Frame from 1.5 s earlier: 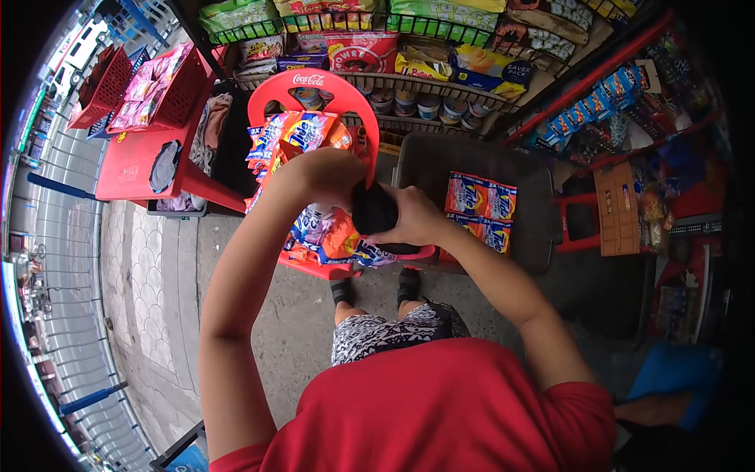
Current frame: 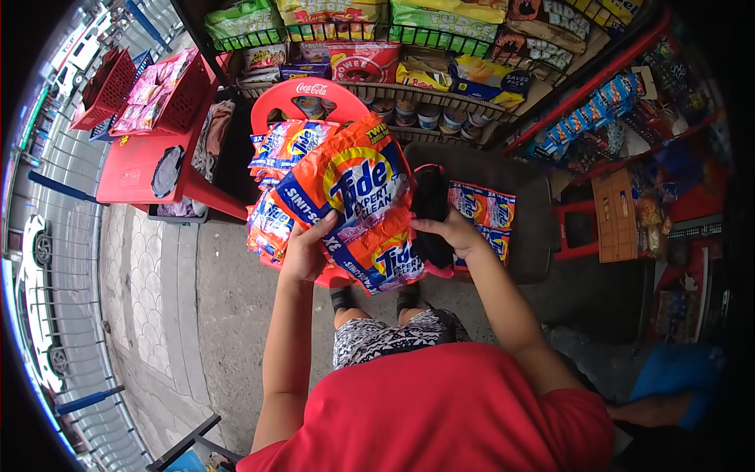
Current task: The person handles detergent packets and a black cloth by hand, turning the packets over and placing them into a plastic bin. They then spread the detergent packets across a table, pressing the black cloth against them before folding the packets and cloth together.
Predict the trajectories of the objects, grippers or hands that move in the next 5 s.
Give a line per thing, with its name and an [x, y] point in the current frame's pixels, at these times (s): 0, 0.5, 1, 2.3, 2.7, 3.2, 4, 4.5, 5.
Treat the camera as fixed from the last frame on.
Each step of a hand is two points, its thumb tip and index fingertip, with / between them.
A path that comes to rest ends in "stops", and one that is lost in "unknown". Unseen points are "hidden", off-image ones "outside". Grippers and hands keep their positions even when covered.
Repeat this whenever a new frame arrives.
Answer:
black cloth with pink trim: [431, 215] [390, 215] [501, 216] [448, 264] [477, 222] [459, 175] [293, 159] [300, 126] [210, 61]
strip of orange Tide detergent packets: [354, 206] [358, 188] [441, 202] [420, 201] stops
strip of orange Tide detergent packets: [293, 146] [293, 146] [293, 146] [293, 146] [293, 146] [301, 147] [269, 137] [270, 139] [243, 91]
left hand: [329, 215]/[334, 197] [352, 230]/[354, 201] [431, 212]/[430, 191] [451, 224]/[448, 214] [327, 173]/[311, 160] [314, 157]/[308, 147] [270, 159]/[277, 138] [246, 194]/[235, 177] [245, 165]/[207, 144]
right hand: [412, 229]/[409, 203] [370, 209]/[424, 126] [495, 212]/[484, 178] [436, 243]/[445, 221] [485, 206]/[476, 204] [491, 153]/[458, 137] [306, 119]/[289, 132] [287, 131]/[291, 126] [194, 66]/[199, 66]

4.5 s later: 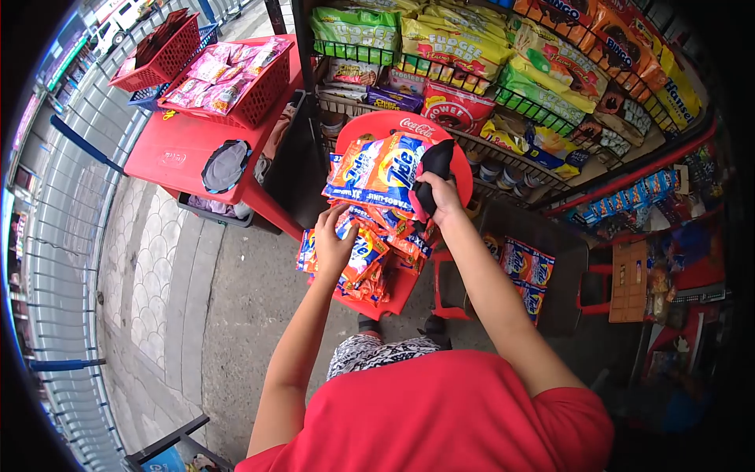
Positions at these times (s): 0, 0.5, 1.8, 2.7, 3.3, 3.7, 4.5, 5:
black cloth with pink trim: [433, 175] [442, 98] [580, 134] [608, 196] [477, 280] [466, 279] [536, 239] [530, 175]
strip of orange Tide detergent packets: [377, 171] [388, 119] [446, 151] [470, 153] [535, 157] [506, 156] [428, 218] [441, 206]
left hand: [358, 228]/[349, 207] [381, 203]/[335, 165] [426, 79]/[439, 63] [486, 219]/[489, 173] [592, 120]/[587, 101] [517, 40]/[522, 33] [352, 181]/[353, 174] [356, 237]/[351, 231]
right hand: [420, 177]/[421, 171] [421, 92]/[416, 91] [561, 145]/[555, 120] [570, 206]/[577, 177] [496, 257]/[490, 254] [514, 240]/[498, 217] [539, 219]/[530, 212] [517, 170]/[523, 166]

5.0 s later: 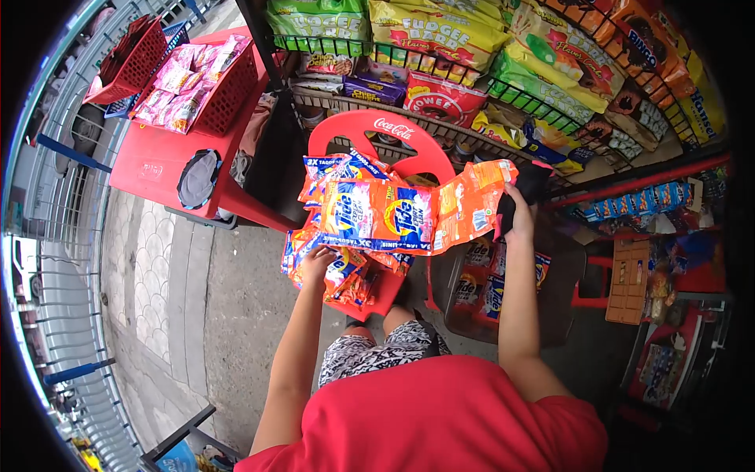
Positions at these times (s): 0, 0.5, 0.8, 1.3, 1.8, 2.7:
black cloth with pink trim: [524, 191] [466, 185] [473, 197] [516, 218] [483, 151] [367, 179]
strip of orange Tide detergent packets: [422, 216] [386, 213] [389, 214] [408, 216] [355, 196] [345, 209]
left hand: [330, 253]/[326, 245] [289, 237]/[282, 198] [316, 213]/[307, 206] [330, 202]/[330, 203] [285, 219]/[290, 214] [292, 225]/[299, 219]
right hand: [507, 186]/[516, 179] [446, 180]/[465, 171] [451, 191]/[472, 180] [499, 207]/[524, 200] [468, 152]/[500, 128] [346, 190]/[359, 167]

